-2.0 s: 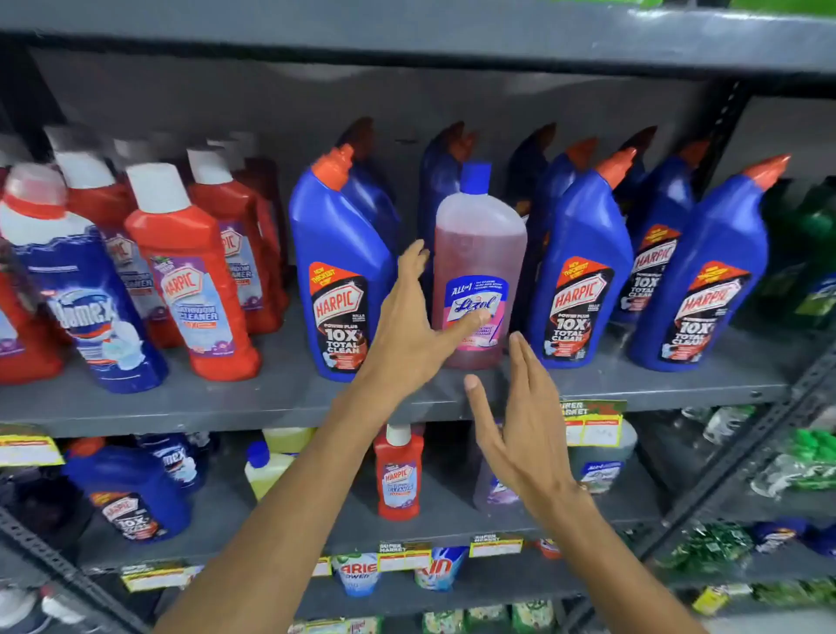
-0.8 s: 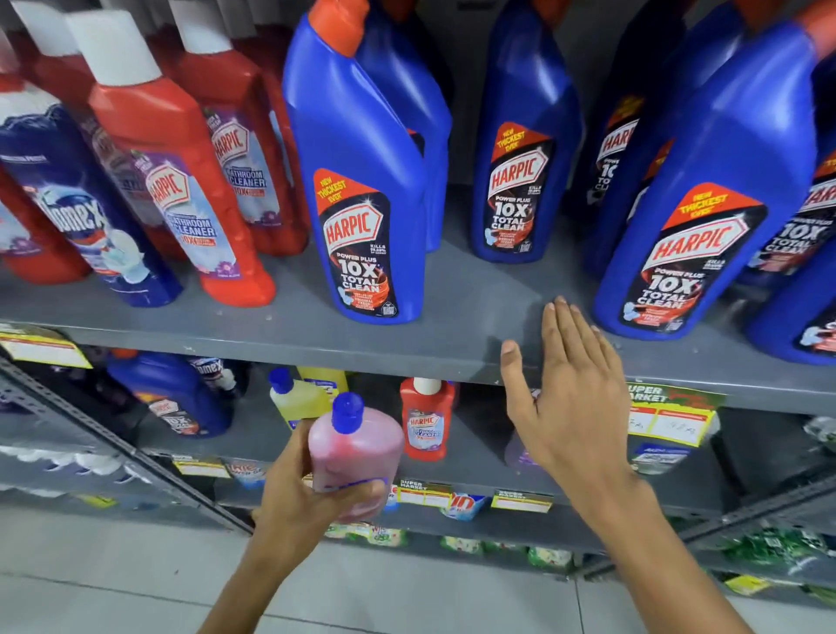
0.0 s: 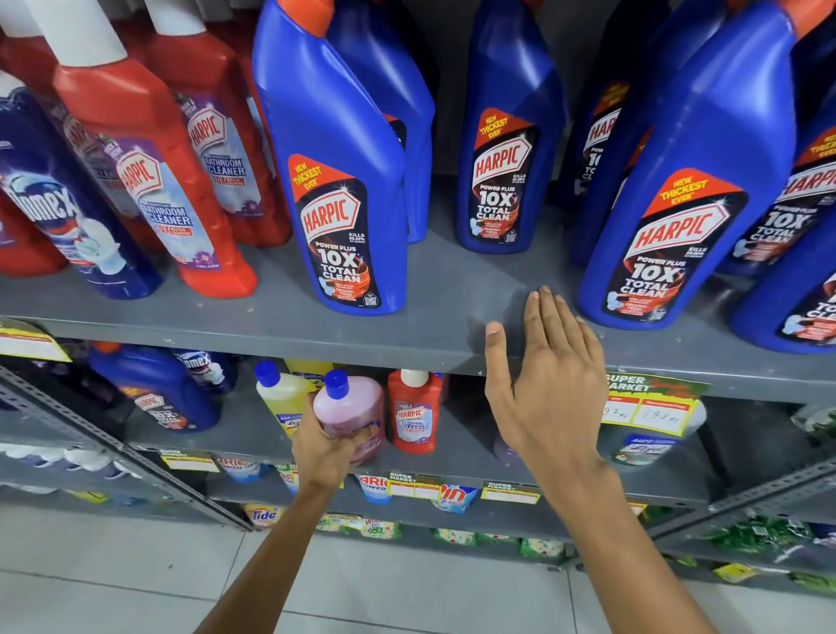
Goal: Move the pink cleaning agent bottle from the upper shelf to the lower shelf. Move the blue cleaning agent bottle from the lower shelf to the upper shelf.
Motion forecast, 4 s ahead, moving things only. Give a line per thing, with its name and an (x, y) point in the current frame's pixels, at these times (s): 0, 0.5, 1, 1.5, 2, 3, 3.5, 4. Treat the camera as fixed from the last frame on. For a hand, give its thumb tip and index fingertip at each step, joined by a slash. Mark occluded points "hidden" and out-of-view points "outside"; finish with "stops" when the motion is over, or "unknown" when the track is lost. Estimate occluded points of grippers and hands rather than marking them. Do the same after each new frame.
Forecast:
blue Harpic bottle with orange cap: (154, 388) (154, 388) (154, 388) (154, 388) (154, 388) (143, 392) (215, 341) (436, 187)
left hand: (376, 433)/(332, 398) (370, 424)/(325, 390) (363, 431)/(324, 396) (350, 467)/(324, 453) (158, 455)/(137, 434) (149, 420)/(147, 398) unknown
right hand: (504, 325)/(548, 298) (505, 324)/(548, 297) (503, 327)/(546, 298) (475, 337)/(514, 296) (149, 358)/(183, 304) (122, 320)/(165, 294) unknown

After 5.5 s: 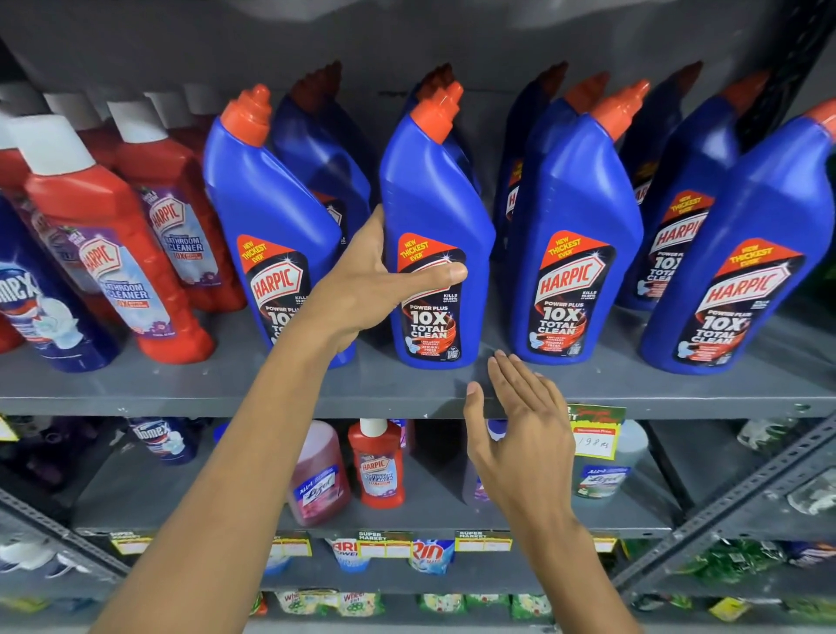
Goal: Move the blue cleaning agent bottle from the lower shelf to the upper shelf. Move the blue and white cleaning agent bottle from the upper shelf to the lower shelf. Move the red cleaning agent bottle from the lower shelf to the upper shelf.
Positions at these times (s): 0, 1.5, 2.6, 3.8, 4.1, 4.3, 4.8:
blue Harpic bottle with orange cap: (436, 242) (438, 274) stops
blue and white Domex bottle: (37, 298) outside (103, 461) (115, 467) stops
left hand: (456, 277)/(431, 220) (44, 290)/(29, 248) (121, 489)/(126, 459) (117, 522)/(95, 507) (249, 610)/(238, 595) (365, 542)/(354, 506) (399, 479)/(366, 454)
right hand: (481, 389)/(503, 364) (100, 396)/(125, 368) (110, 383)/(124, 372) (135, 448)/(139, 413) (354, 536)/(368, 496) (410, 522)/(437, 482) (419, 518)/(434, 485)

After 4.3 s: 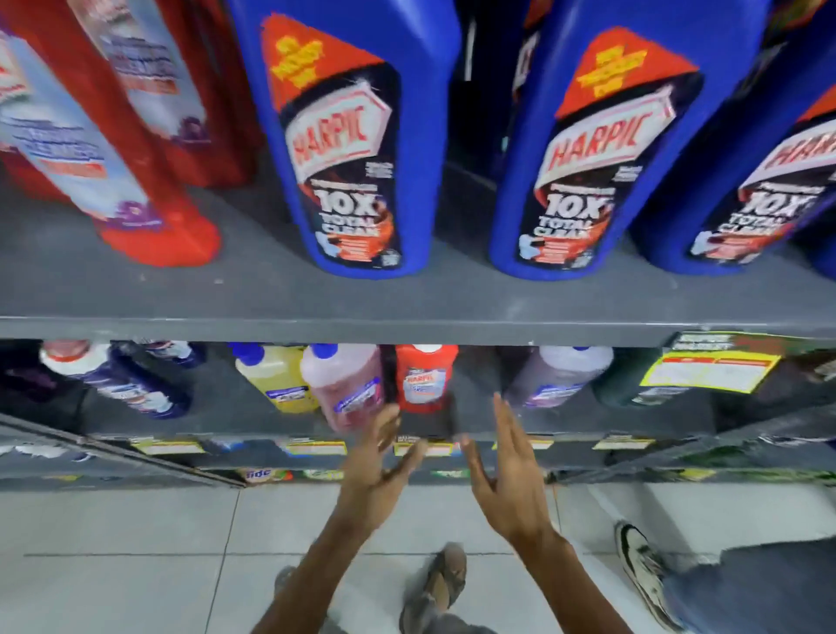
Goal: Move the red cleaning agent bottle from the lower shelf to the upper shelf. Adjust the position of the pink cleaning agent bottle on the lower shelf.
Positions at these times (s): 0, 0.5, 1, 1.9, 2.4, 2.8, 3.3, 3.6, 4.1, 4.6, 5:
pink Lizol bottle with blue cap: (345, 384) (345, 384) (345, 384) (345, 384) (345, 384) (345, 384) (345, 384) (345, 384) (345, 384) (349, 382) (412, 383)
red Harpic bottle with white cap: (425, 375) (424, 378) (427, 384) outside outside outside outside (20, 233) stops
left hand: (416, 456)/(400, 420) (447, 391)/(406, 364) (457, 400)/(414, 374) outside outside outside outside outside (323, 444)/(296, 410) (373, 404)/(336, 382) (421, 409)/(392, 374)
right hand: (467, 439)/(492, 396) (461, 424)/(474, 391) (462, 423)/(473, 394) (67, 347)/(47, 286) (55, 316)/(89, 271) (49, 307)/(91, 270) (45, 307)/(88, 270) (66, 376)/(74, 331) (407, 424)/(436, 389) (461, 420)/(476, 395) (462, 424)/(474, 396)

